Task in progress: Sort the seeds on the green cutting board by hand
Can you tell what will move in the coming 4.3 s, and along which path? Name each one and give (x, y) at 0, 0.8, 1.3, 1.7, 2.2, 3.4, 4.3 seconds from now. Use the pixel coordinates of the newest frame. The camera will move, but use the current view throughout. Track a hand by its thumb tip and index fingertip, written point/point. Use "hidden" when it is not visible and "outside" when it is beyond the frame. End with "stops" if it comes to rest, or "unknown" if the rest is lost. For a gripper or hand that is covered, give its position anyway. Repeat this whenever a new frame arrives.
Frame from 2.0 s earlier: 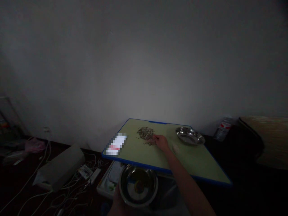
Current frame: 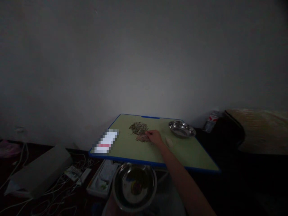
left hand: (117, 180)/(127, 171) (119, 178)/(130, 172) (118, 178)/(130, 176) (119, 178)/(131, 175) (119, 178)/(130, 173) (119, 180)/(131, 177) (120, 179)/(136, 172)

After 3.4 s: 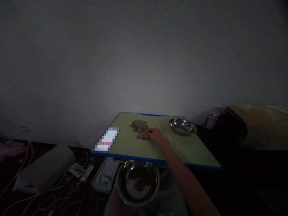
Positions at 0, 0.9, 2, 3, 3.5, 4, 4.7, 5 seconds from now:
left hand: (121, 177)/(132, 174) (121, 176)/(137, 169) (122, 176)/(134, 175) (120, 174)/(140, 170) (121, 177)/(138, 172) stops

